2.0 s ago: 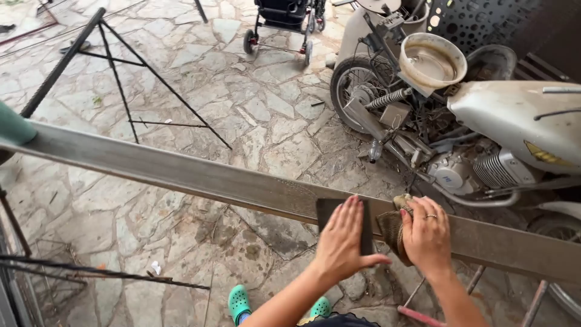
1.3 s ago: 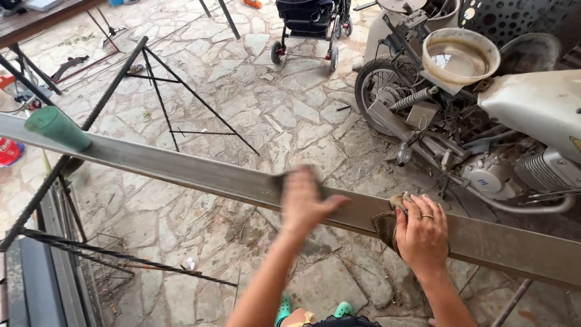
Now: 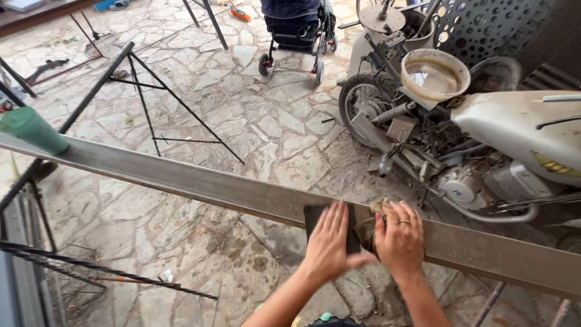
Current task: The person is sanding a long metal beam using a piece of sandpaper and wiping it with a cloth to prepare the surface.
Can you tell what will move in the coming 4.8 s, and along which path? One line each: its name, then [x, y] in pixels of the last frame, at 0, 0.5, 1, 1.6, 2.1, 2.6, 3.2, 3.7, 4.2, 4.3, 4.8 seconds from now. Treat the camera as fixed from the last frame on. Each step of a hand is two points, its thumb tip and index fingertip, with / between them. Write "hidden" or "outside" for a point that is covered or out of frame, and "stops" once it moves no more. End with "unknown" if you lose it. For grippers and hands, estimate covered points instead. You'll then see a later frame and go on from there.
black sandpaper sheet: [330, 227] [293, 212] [255, 201] [290, 198] [103, 159] [123, 162] [125, 158] [141, 160] [192, 175] [249, 185] [284, 201]
olive-brown cloth rag: [373, 225] [373, 226] [373, 227] [379, 226] [398, 225] [415, 225] [408, 232] [387, 233] [378, 228] [376, 229] [372, 229]
left hand: [374, 260]/[344, 206] [335, 232]/[306, 193] [294, 216]/[268, 182] [320, 223]/[305, 179] [148, 156]/[124, 144] [156, 165]/[140, 145] [168, 156]/[146, 140] [186, 162]/[164, 145] [241, 184]/[213, 157] [282, 208]/[264, 169] [317, 223]/[298, 181]
right hand: [375, 220]/[383, 210] [376, 219]/[384, 209] [376, 221]/[385, 210] [386, 214]/[390, 208] unknown

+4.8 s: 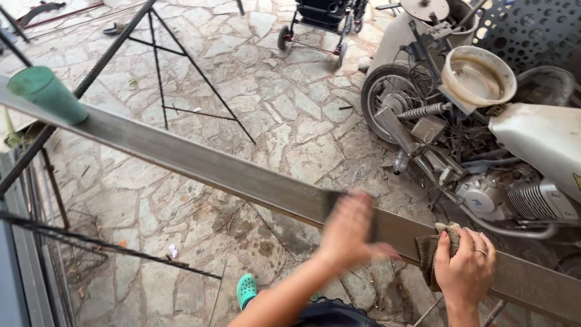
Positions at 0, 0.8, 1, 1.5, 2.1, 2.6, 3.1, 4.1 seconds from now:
black sandpaper sheet: [350, 216] [159, 166] [151, 168] [81, 231] outside outside outside [14, 73]
olive-brown cloth rag: [436, 253] [354, 213] [270, 191] [141, 137] [191, 159] [262, 178] [258, 177] [240, 171]
left hand: [392, 249]/[364, 194] [206, 187]/[166, 142] [186, 189]/[161, 146] [67, 246]/[76, 230] outside/[9, 149] outside outside [49, 58]/[17, 70]
right hand: [446, 236]/[458, 232] [353, 211]/[358, 199] [264, 187]/[268, 170] [125, 135]/[120, 117] [198, 184]/[180, 164] [259, 191]/[265, 172] [253, 190]/[260, 172] [236, 183]/[243, 167]

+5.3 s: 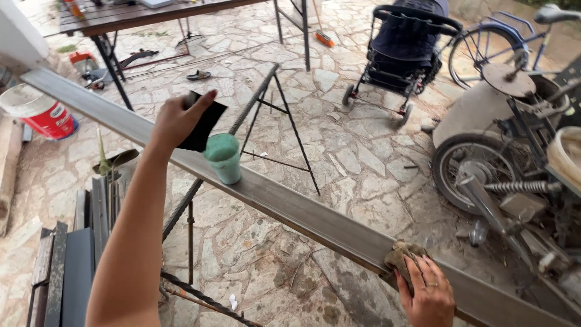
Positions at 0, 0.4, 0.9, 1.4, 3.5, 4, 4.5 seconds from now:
black sandpaper sheet: [201, 121] [374, 244] outside [411, 285] [445, 286] [474, 299] [496, 303]
olive-brown cloth rag: [403, 262] [487, 321] outside outside hidden hidden hidden
left hand: [217, 96]/[200, 118] [396, 273]/[376, 225] outside [470, 312]/[416, 263] [512, 299]/[446, 260] [539, 305]/[470, 269] [573, 326]/[496, 274]
right hand: [398, 273]/[407, 258] [506, 320]/[513, 311] outside outside unknown

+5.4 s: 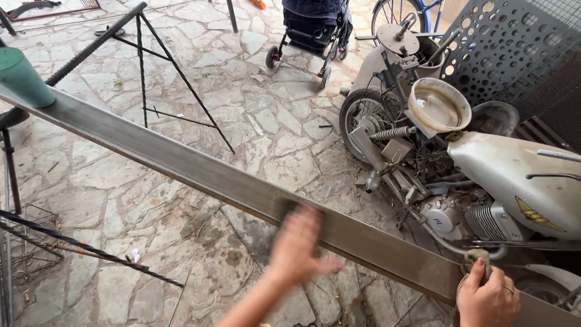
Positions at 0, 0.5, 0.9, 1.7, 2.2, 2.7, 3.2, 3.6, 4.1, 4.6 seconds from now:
black sandpaper sheet: [298, 227] [274, 212] [283, 219] [285, 219] [241, 198] [224, 185] [270, 195] [275, 192] [294, 227] [251, 208]
left hand: [344, 262]/[316, 211] [332, 240]/[297, 193] [341, 247]/[307, 198] [333, 243]/[299, 197] [288, 213]/[257, 177] [277, 195]/[241, 164] [311, 225]/[282, 178] [314, 222]/[287, 176] [332, 258]/[307, 202] [305, 225]/[273, 189]

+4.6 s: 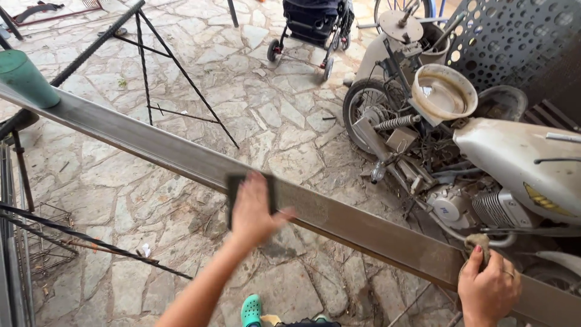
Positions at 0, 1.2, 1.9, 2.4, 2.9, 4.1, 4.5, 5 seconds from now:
black sandpaper sheet: [251, 200] [254, 203] [293, 228] [259, 201] [231, 188] [279, 224] [309, 235] [258, 211]
left hand: [305, 215]/[272, 181] [311, 220]/[273, 181] [336, 257]/[307, 203] [308, 211]/[269, 181] [292, 191]/[249, 165] [320, 259]/[290, 201] [347, 277]/[320, 213] [309, 241]/[277, 192]

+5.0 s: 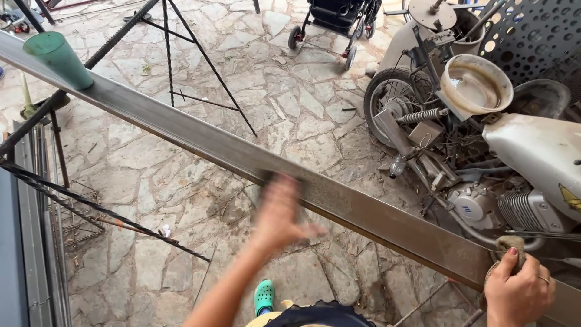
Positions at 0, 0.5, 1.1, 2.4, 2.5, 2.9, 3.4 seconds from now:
black sandpaper sheet: [280, 198] [246, 190] [271, 200] [289, 205] [254, 188] [263, 176] [293, 204]
left hand: [331, 231]/[300, 181] [306, 211]/[265, 168] [322, 236]/[291, 182] [329, 240]/[304, 187] [307, 212]/[274, 168] [312, 203]/[281, 160] [329, 240]/[305, 182]

